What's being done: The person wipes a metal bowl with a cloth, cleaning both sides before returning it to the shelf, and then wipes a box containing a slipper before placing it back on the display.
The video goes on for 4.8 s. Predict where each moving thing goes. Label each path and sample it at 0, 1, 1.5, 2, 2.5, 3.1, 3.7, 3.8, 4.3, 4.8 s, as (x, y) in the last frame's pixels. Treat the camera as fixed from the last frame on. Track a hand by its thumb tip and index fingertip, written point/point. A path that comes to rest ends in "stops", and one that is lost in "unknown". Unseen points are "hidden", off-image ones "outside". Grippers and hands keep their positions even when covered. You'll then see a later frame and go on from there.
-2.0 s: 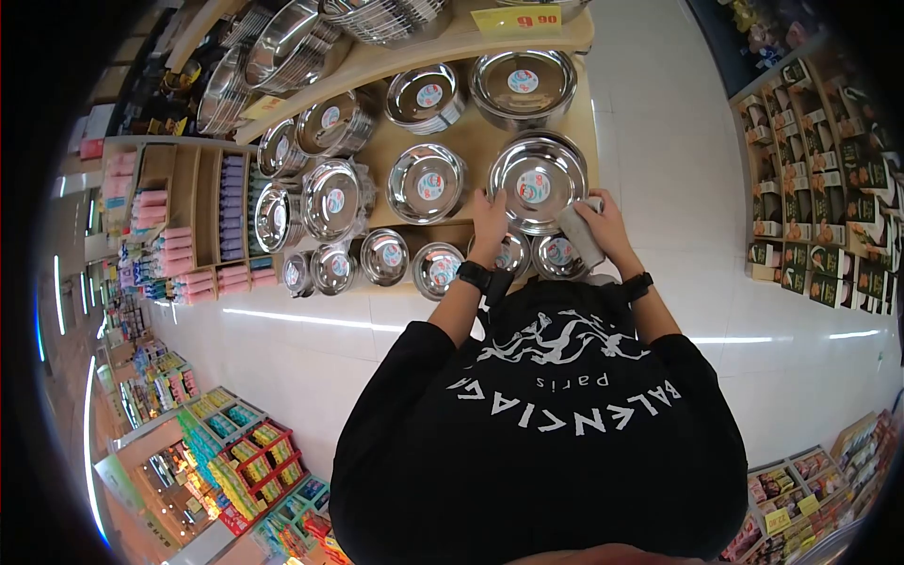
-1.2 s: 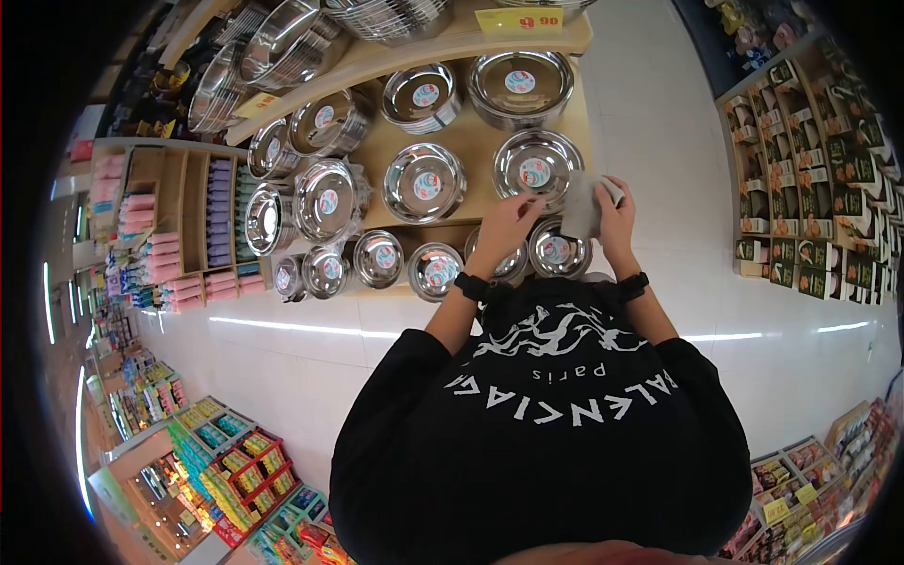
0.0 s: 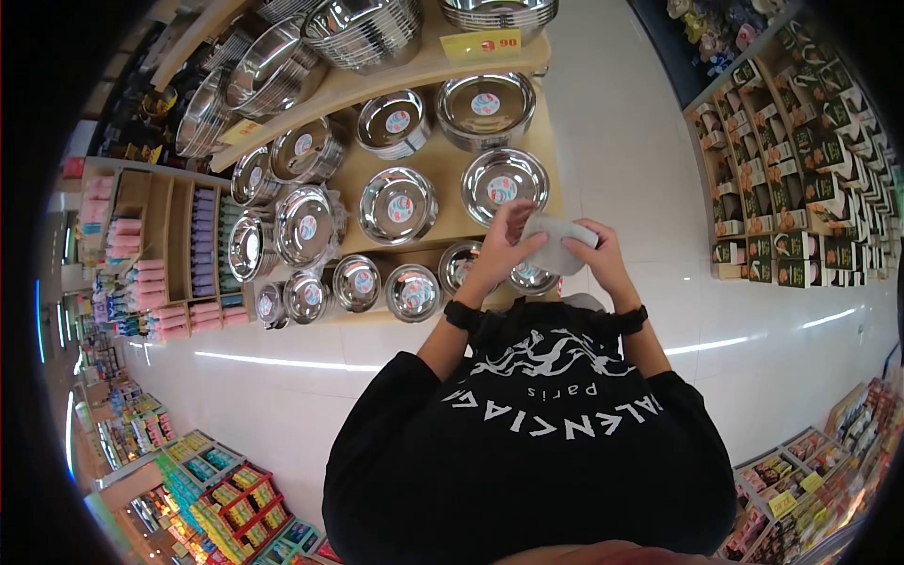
gray cloth: (555, 243) (537, 127) (534, 126) (532, 129) (533, 129) (555, 122) (617, 166) (616, 174) (519, 221) (561, 222)
large steel bowl: (484, 103) (483, 95) (484, 94) (485, 96) (484, 97) (493, 96) (497, 175) (496, 191) (543, 241) (516, 255)
left hand: (544, 235)/(538, 209) (453, 138)/(453, 138) (449, 133)/(452, 135) (452, 132)/(452, 134) (454, 134)/(455, 136) (469, 117)/(467, 122) (468, 205)/(474, 198) (462, 214)/(466, 204) (505, 253)/(507, 228) (472, 269)/(470, 245)
right hand: (565, 241)/(563, 233) (527, 100)/(532, 103) (526, 100)/(530, 101) (526, 102)/(531, 102) (527, 101)/(534, 101) (543, 96)/(538, 103) (623, 155)/(619, 147) (617, 162)/(613, 150) (531, 244)/(503, 219) (587, 243)/(547, 216)

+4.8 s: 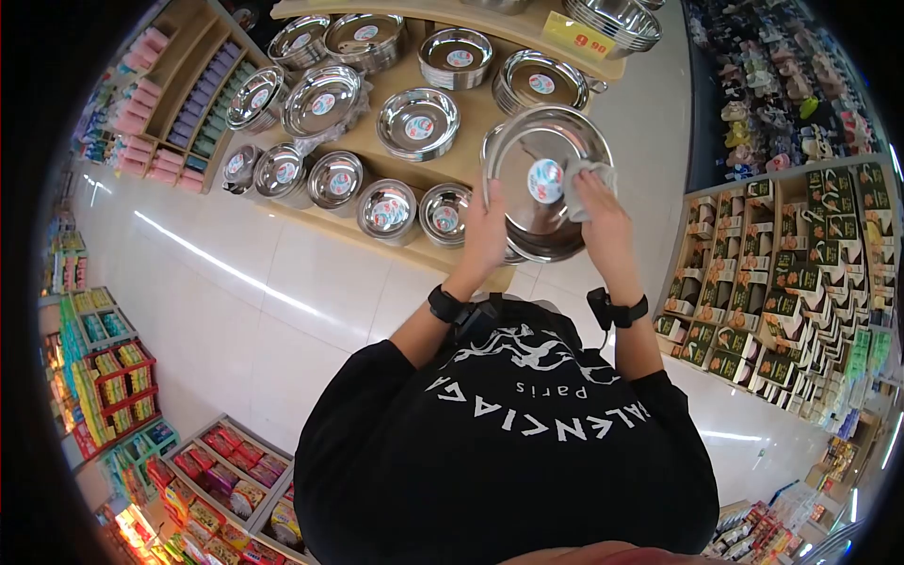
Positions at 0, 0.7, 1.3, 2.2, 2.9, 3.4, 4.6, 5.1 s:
gray cloth: (585, 186) (594, 171) (567, 225) (644, 224) (663, 238) (590, 215) (667, 228) (582, 218)
large steel bowl: (548, 182) (575, 204) (536, 179) (566, 221) (570, 204) (550, 223) (580, 197) (561, 246)
left hand: (494, 181)/(495, 167) (520, 190)/(521, 174) (486, 174)/(485, 161) (511, 211)/(523, 184) (519, 197)/(522, 178) (517, 225)/(537, 198) (514, 180)/(510, 173) (529, 224)/(556, 209)
right hand: (597, 216)/(577, 174) (600, 197)/(601, 159) (587, 249)/(560, 223) (620, 217)/(622, 204) (637, 219)/(648, 202) (595, 236)/(593, 211) (643, 208)/(651, 194) (598, 226)/(588, 206)

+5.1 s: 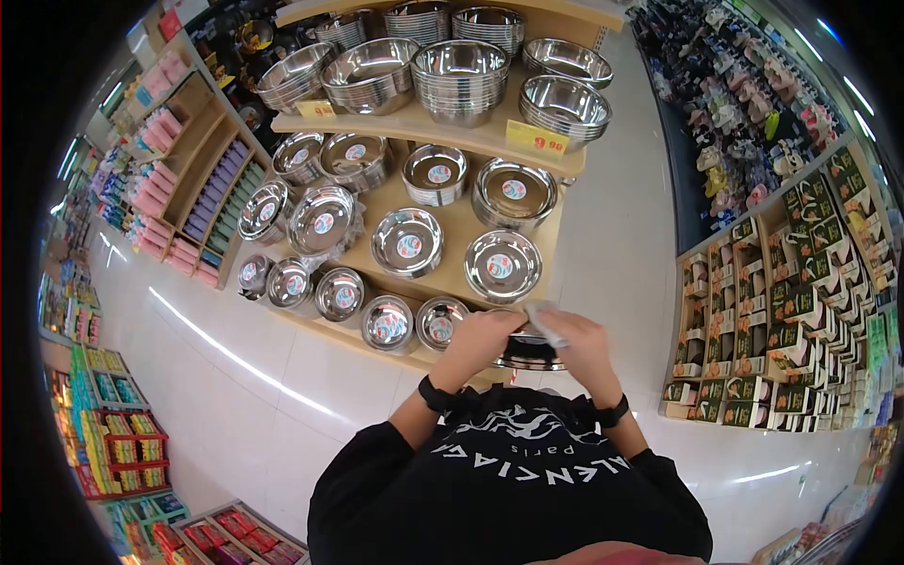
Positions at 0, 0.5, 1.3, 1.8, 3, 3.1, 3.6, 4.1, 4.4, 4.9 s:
gray cloth: (544, 322) (620, 307) (602, 310) (605, 310) (577, 299) (566, 303) (551, 262) (543, 234) (549, 243) (539, 301)
large steel bowl: (530, 349) (541, 295) (535, 314) (540, 323) (491, 277) (491, 258) (518, 217) (516, 190) stops
left hand: (501, 333)/(523, 316) (496, 294)/(490, 282) (488, 293)/(482, 283) (497, 306)/(495, 294) (446, 270)/(453, 273) (445, 261)/(452, 262) (483, 216)/(486, 217) (500, 205)/(487, 208) (502, 226)/(496, 222) (522, 297)/(515, 274)
right hand: (560, 327)/(547, 311) (597, 295)/(602, 282) (584, 306)/(593, 291) (585, 308)/(591, 294) (588, 269)/(590, 266) (573, 271)/(574, 270) (554, 231)/(549, 236) (544, 207)/(540, 214) (544, 216)/(557, 226) (526, 283)/(529, 275)

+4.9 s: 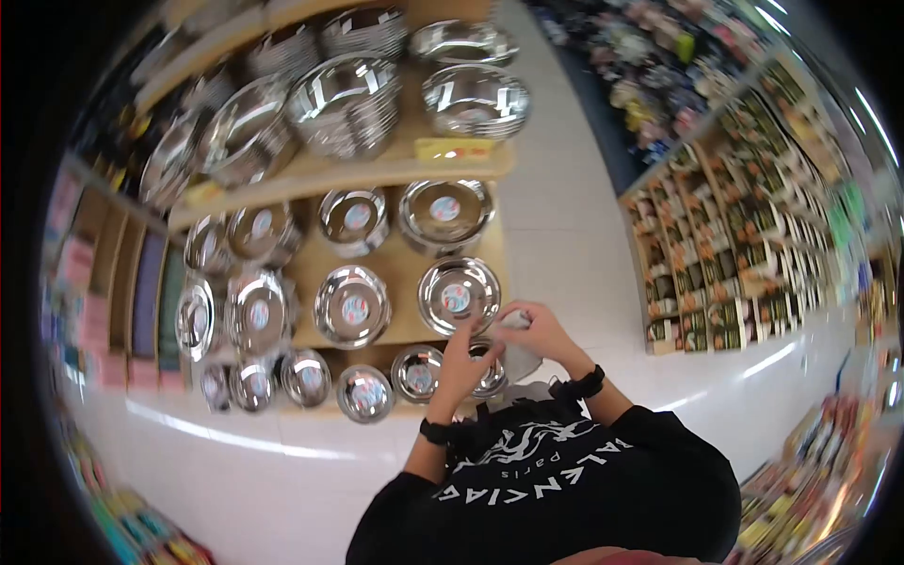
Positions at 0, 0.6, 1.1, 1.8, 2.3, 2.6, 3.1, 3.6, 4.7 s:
gray cloth: (518, 346) (572, 430) (671, 452) (727, 460) (763, 430) (769, 431) (784, 415) (788, 382) (786, 290)
left hand: (499, 345)/(482, 320) (567, 413)/(562, 401) (664, 454)/(666, 439) (718, 436)/(717, 427) (764, 396)/(761, 394) (739, 403)/(739, 393) (760, 391)/(758, 380) (769, 332)/(764, 323) (787, 277)/(782, 265)
right hand: (499, 332)/(498, 320) (580, 430)/(577, 413) (680, 456)/(679, 447) (729, 465)/(729, 459) (765, 435)/(765, 431) (774, 429)/(772, 428) (787, 413)/(786, 410) (792, 378)/(789, 373) (790, 279)/(793, 274)

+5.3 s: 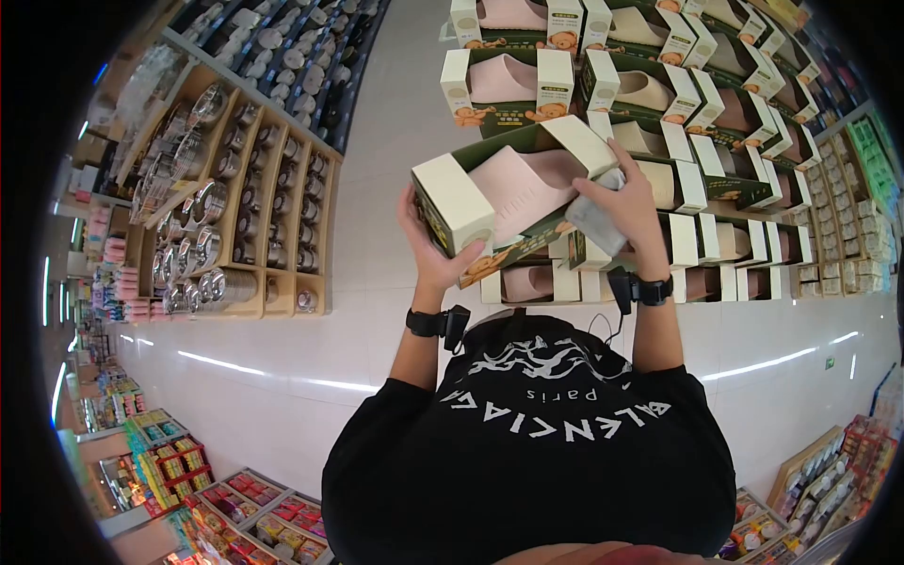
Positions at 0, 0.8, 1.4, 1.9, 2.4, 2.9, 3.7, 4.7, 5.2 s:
gray cloth: (597, 215) (516, 241) (524, 246) (606, 185) (631, 219) (647, 231) hidden (709, 285) (713, 309)
box with pink slipper: (514, 195) (483, 156) (486, 157) (500, 174) (514, 175) (532, 224) (551, 252) (555, 226) (585, 227)
left hand: (482, 241)/(406, 183) (401, 227)/(378, 202) (381, 239)/(397, 208) (405, 228)/(450, 217) (409, 224)/(438, 207) (456, 276)/(399, 191) (472, 315)/(413, 209) (430, 243)/(444, 219) (436, 218)/(492, 188)
right hand: (581, 184)/(606, 146) (522, 275)/(499, 261) (521, 276)/(496, 261) (576, 197)/(605, 164) (604, 222)/(621, 210) (636, 229)/(628, 217) (659, 229)/(653, 201) (692, 294)/(712, 259) (706, 311)/(707, 282)

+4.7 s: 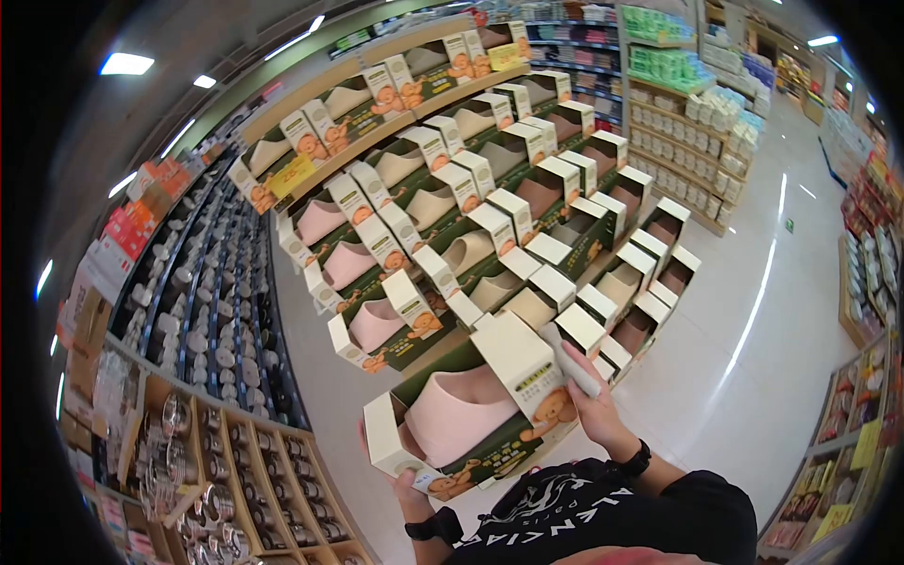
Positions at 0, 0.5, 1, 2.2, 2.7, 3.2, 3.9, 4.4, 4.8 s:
gray cloth: (572, 363) (603, 367) (531, 431) (622, 377) (605, 368) (542, 414) (518, 473) (529, 409) (482, 391)
box with pink slipper: (469, 407) (486, 398) (428, 363) (538, 415) (547, 422) (519, 419) (498, 421) (451, 420) (420, 393)
left hand: (396, 473)/(399, 451) (372, 459)/(400, 417) (396, 434)/(398, 408) (480, 461)/(424, 406) (523, 469)/(473, 406) (535, 453)/(492, 409) (483, 473)/(423, 429) (439, 470)/(376, 439) (415, 437)/(366, 414)
right hand: (564, 381)/(560, 346) (596, 375)/(584, 355) (526, 419)/(498, 404) (610, 373)/(597, 360) (606, 381)/(601, 356) (556, 436)/(527, 411) (535, 471)/(513, 462) (514, 383)/(513, 370) (465, 379)/(466, 352)

